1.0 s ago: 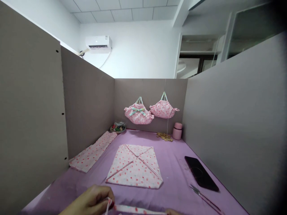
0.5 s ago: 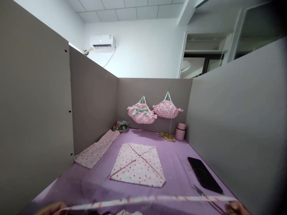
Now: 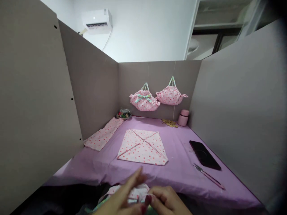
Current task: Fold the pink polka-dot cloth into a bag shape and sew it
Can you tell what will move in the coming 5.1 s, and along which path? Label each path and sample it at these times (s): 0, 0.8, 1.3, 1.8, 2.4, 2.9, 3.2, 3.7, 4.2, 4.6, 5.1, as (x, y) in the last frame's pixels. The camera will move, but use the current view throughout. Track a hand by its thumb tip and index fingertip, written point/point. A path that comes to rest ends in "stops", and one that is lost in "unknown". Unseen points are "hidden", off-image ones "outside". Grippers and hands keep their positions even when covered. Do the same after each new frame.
pink fabric strip with mint end: (146, 197) (144, 188) (154, 171) (144, 138) (142, 129) (143, 129) (143, 130) (144, 130) (145, 129) (142, 131) (130, 140)
left hand: (140, 205)/(141, 173) (134, 183)/(129, 201) (85, 168)/(78, 178) (101, 129)/(103, 129) (128, 147)/(129, 140) unknown
right hand: (148, 195)/(150, 209) (158, 185)/(158, 199) unknown

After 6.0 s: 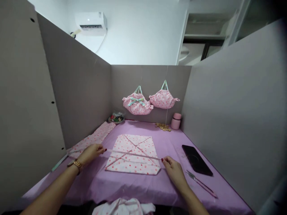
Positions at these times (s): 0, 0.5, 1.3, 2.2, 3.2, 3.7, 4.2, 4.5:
pink fabric strip with mint end: (121, 152) (116, 147) (108, 151) stops
right hand: (162, 160)/(164, 166) (163, 160)/(164, 166) (161, 157)/(161, 161) (149, 162)/(147, 164) (144, 162)/(144, 163) (146, 156)/(144, 152) (144, 152)/(145, 153) (143, 161)/(146, 165)

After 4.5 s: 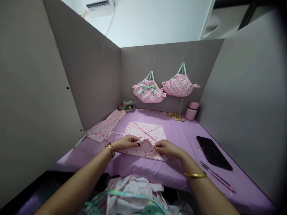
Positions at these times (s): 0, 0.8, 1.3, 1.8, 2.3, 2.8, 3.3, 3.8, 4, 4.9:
pink polka-dot square cloth: (144, 140) (145, 140) (145, 140) (145, 140) (145, 140) (146, 140) (143, 149) stops
pink fabric strip with mint end: (118, 134) (115, 132) (112, 136) (99, 143) (103, 151) (102, 154) (106, 152) (121, 148) (119, 144) (118, 124)
left hand: (140, 146)/(141, 148) (127, 139)/(129, 138) (118, 144)/(119, 146) (123, 142)/(126, 140) (143, 139)/(141, 138) (142, 135)/(142, 136) (125, 172)/(135, 172) (117, 146)/(113, 151) (114, 143)/(112, 149) (82, 101)/(86, 106)
right hand: (153, 147)/(156, 151) (170, 152)/(171, 154) (169, 153)/(170, 156) (168, 153)/(169, 156) (169, 154)/(170, 157) (170, 155)/(172, 158) (168, 155)/(169, 157) (171, 159)/(173, 161) (172, 158)/(176, 161) (171, 156)/(176, 161)

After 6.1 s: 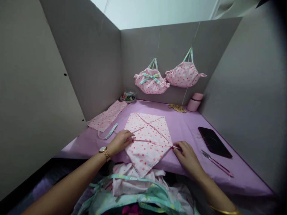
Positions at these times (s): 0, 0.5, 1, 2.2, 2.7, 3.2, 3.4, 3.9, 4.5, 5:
pink polka-dot square cloth: (146, 139) (146, 139) (146, 139) (146, 139) (146, 138) (147, 130) stops
pink fabric strip with mint end: (138, 140) (133, 139) (128, 142) (96, 137) stops
left hand: (133, 140)/(136, 138) (128, 134)/(127, 139) (125, 139)/(122, 140) (124, 150)/(134, 146) (128, 147)/(133, 148) (131, 132)/(131, 134) (131, 132)/(131, 133) (132, 137)/(134, 132) (126, 137)/(128, 134) (124, 134)/(128, 129)
right hand: (174, 147)/(173, 146) (173, 144)/(175, 149) (172, 146)/(174, 149) (173, 154)/(165, 145) (163, 160)/(160, 150) (163, 139)/(165, 148) (162, 140)/(165, 148) (148, 137)/(147, 132) (142, 143)/(141, 135) (139, 143)/(139, 133)

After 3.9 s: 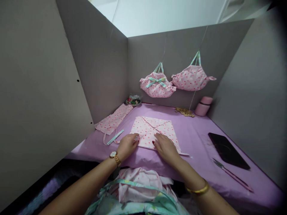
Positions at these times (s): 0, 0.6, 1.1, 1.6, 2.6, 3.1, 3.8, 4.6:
pink fabric strip with mint end: (115, 142) (115, 142) (115, 142) (115, 142) (115, 142) (125, 144) (121, 144) (121, 142)
left hand: (138, 141)/(140, 136) (132, 141)/(135, 138) (131, 138)/(134, 133) (143, 144)/(144, 137) (168, 148)/(167, 140) stops
right hand: (155, 141)/(154, 136) (148, 148)/(148, 139) (145, 148)/(145, 137) (145, 146)/(145, 136) (179, 149)/(177, 148) (179, 152)/(178, 157) (182, 159)/(177, 153) (181, 155)/(180, 159)

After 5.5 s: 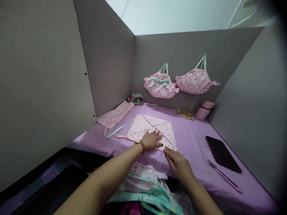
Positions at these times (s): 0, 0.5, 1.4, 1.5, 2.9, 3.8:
left hand: (163, 146)/(163, 139) (157, 146)/(161, 136) (158, 135)/(159, 138) (160, 138)/(160, 142) (157, 129)/(159, 130) (153, 146)/(155, 137)
right hand: (168, 156)/(162, 151) (166, 154)/(161, 151) (168, 132)/(163, 135) (169, 131)/(163, 135) (169, 134)/(163, 135) unknown

